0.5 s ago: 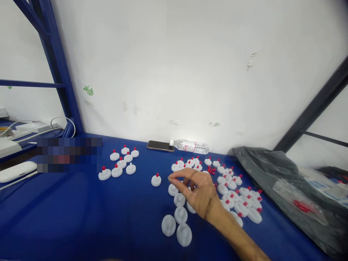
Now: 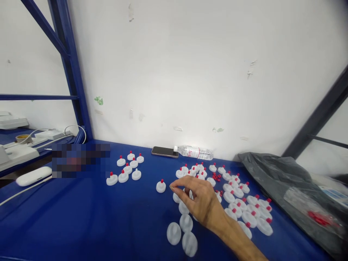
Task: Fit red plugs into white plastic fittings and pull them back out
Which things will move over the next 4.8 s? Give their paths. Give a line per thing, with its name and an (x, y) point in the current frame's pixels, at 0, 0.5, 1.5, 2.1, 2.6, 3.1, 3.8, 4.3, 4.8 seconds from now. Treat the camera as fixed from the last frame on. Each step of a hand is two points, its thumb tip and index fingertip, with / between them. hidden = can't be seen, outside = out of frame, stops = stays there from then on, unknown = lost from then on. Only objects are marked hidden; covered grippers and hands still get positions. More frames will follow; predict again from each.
white plastic fitting: hidden hidden (168, 183) (165, 194) (189, 179) (204, 194) stops
white plastic fitting: (174, 233) (174, 233) (174, 233) (174, 233) (174, 233) (172, 226) (171, 210) (168, 199) (170, 199)
small red plug: hidden hidden (174, 189) hidden hidden (206, 189) stops
small red plug: hidden hidden hidden hidden hidden hidden hidden (201, 184) (180, 201)
right hand: (174, 187)/(169, 189) (190, 180)/(188, 181) (172, 191)/(170, 190) (160, 203)/(163, 205) (194, 178)/(192, 181) (211, 183)/(208, 186) (223, 194)/(217, 197) (202, 183)/(202, 185) (183, 199)/(175, 199)

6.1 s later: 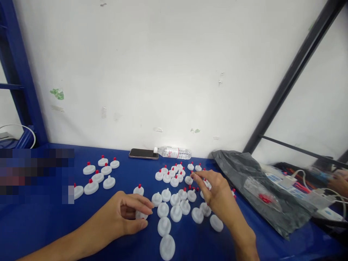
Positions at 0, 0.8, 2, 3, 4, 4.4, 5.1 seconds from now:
white plastic fitting: (141, 213) (145, 221) (141, 211) hidden hidden hidden (140, 213)
white plastic fitting: (191, 196) (191, 196) (191, 196) (144, 206) (144, 196) (145, 200) (131, 178)
small red plug: (194, 190) (194, 190) hidden hidden (143, 206) (146, 214) hidden
left hand: (148, 223)/(151, 217) (151, 212)/(150, 222) (142, 209)/(151, 207) (140, 216)/(148, 192) (142, 208)/(146, 185) (146, 213)/(150, 189) (139, 182)/(136, 173)
right hand: (194, 175)/(191, 176) (199, 189)/(193, 191) (193, 189)/(189, 188) (151, 202)/(146, 202) (141, 213)/(146, 210) (146, 208)/(143, 211) (184, 177)/(182, 176)

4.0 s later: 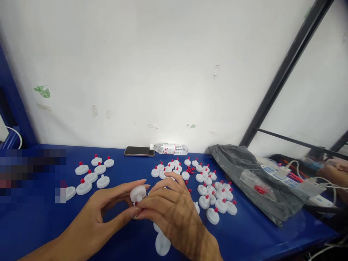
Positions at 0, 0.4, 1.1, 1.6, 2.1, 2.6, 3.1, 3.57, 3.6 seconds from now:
white plastic fitting: (138, 194) (139, 198) (125, 176) (124, 185) stops
white plastic fitting: (194, 209) (194, 209) (194, 209) (194, 209) (194, 209) (194, 209) (189, 204) (136, 205) (136, 204)
small red plug: (136, 204) (139, 212) hidden hidden hidden hidden (125, 182) stops
left hand: (136, 206)/(141, 183) (140, 211)/(145, 187) (133, 180)/(131, 171) (130, 179)/(132, 181) (129, 175)/(134, 175) (126, 175)/(131, 169) (127, 184)/(135, 179) (136, 213)/(144, 194) (137, 213)/(143, 194)
right hand: (134, 211)/(139, 208) (138, 206)/(136, 209) (179, 173)/(177, 172) (195, 186)/(188, 188) (194, 183)/(185, 185) (205, 200)/(195, 197) (195, 196)/(192, 204) (142, 209)/(140, 209) (143, 207)/(141, 208)

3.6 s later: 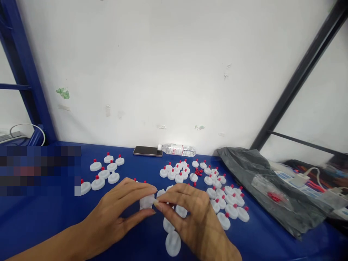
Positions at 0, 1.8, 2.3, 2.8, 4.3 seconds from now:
white plastic fitting: (147, 202) (147, 218) (146, 206) (211, 183) (198, 195)
small red plug: hidden (158, 223) hidden hidden (201, 190)
right hand: (155, 206)/(153, 206) (155, 231)/(145, 195) (140, 217)/(136, 196) (203, 170)/(199, 181) (205, 173)/(202, 182)

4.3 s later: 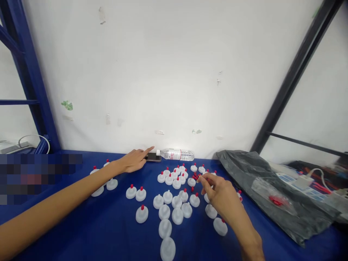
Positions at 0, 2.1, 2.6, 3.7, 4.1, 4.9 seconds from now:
white plastic fitting: (168, 249) (168, 249) (168, 249) (154, 201) (150, 188) (155, 196)
small red plug: hidden hidden hidden hidden (188, 180) (163, 194)
right hand: (201, 177)/(198, 186) (205, 176)/(202, 181) (204, 191)/(189, 185) (201, 197)/(192, 197) (190, 183)/(186, 184) (163, 195)/(161, 194)

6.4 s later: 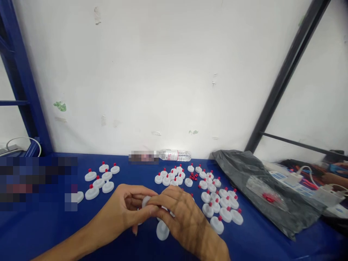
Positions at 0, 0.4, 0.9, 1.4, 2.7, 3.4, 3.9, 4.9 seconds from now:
white plastic fitting: (147, 202) (151, 171) (150, 189) (150, 191) (150, 191) hidden hidden hidden
white plastic fitting: (166, 198) (166, 198) (166, 199) (156, 184) (152, 180) (154, 182) (153, 186) (166, 194)
small red plug: hidden hidden hidden hidden (168, 177) hidden hidden (167, 188)
left hand: (159, 207)/(160, 202) (157, 165)/(154, 173) (155, 177)/(154, 185) (161, 186)/(160, 181) (160, 184)/(157, 176) (164, 184)/(164, 176) (165, 192)/(165, 183) (152, 209)/(160, 203)
right hand: (150, 214)/(146, 210) (173, 164)/(171, 166) (165, 196)/(164, 195) (173, 171)/(169, 164) (165, 174)/(167, 174) (154, 184)/(154, 187) (153, 191)/(155, 194) (194, 171)/(194, 173)

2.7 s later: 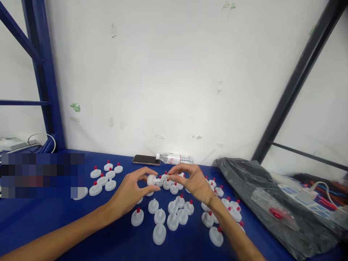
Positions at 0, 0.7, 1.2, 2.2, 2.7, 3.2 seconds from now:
white plastic fitting: (152, 181) (154, 183) (153, 187) (165, 196) stops
white plastic fitting: (153, 207) (153, 207) (153, 207) (153, 206) (156, 190) (155, 191)
small red plug: (167, 179) hidden hidden (167, 190) stops
left hand: (160, 186)/(158, 177) (164, 186)/(164, 178) (163, 194)/(164, 185) (151, 210)/(159, 205) (154, 195)/(162, 188) (157, 196)/(161, 188)
right hand: (165, 175)/(167, 176) (154, 185)/(153, 188) (152, 191)/(154, 195) (196, 176)/(195, 178) (194, 188)/(195, 185) (181, 168)/(177, 169)

